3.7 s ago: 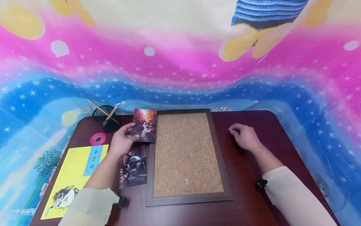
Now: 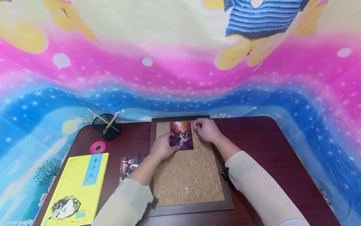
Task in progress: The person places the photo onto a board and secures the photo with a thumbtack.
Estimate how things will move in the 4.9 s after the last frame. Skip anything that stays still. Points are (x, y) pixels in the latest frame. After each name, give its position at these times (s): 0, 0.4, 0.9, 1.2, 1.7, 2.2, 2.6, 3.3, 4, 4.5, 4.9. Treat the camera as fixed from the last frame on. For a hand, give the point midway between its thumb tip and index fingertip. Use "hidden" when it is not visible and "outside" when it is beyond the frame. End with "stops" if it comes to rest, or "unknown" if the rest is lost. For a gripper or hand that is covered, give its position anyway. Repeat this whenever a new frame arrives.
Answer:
small thumbtack: (195, 125) (189, 125) (185, 124) (185, 123) (182, 123) stops
right hand: (196, 127) (191, 125) (188, 124) (187, 123) (184, 123) stops

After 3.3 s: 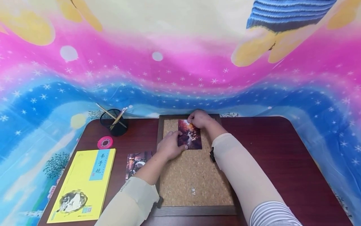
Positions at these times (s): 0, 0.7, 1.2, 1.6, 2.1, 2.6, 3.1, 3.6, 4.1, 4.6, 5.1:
left hand: (186, 140) (186, 140) (186, 140) (186, 140) (186, 140) (180, 140) (170, 141) (162, 144) (149, 149) (142, 155) (137, 162)
right hand: (190, 121) (190, 120) (191, 120) (191, 121) (193, 122) (197, 124) (209, 126) (222, 129) (237, 134) (253, 139) (258, 143)

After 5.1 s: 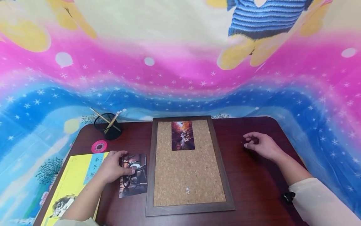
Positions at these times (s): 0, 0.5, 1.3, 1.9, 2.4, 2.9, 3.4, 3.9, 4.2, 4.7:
left hand: (132, 163) (131, 166) (131, 167) (130, 167) (139, 161) (144, 162) (144, 161) (141, 160) (137, 156) (132, 154)

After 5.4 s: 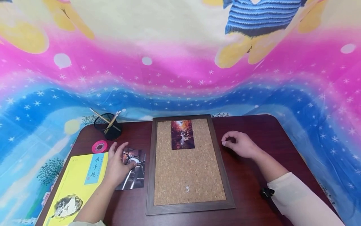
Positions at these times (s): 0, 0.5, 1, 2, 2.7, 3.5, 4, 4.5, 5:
motorcycle photo: (131, 169) (132, 169) (134, 163) (156, 164) (171, 169) (176, 170) (180, 171) (184, 173) (185, 172)
small thumbtack: (222, 143) (211, 144) (206, 143) (200, 144) (197, 144) (194, 146) (192, 146) (188, 148) (186, 148)
left hand: (132, 154) (136, 156) (136, 150) (155, 154) (169, 160) (174, 159) (177, 160) (180, 160) (180, 159)
right hand: (225, 143) (214, 145) (209, 144) (203, 144) (199, 145) (197, 147) (195, 147) (191, 149) (189, 149)

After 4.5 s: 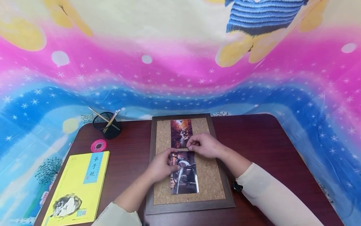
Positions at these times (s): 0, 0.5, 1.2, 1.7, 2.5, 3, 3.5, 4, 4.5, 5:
small thumbtack: (188, 147) (186, 148) (183, 151) stops
right hand: (190, 149) (189, 149) (186, 153) (184, 154) (184, 153) stops

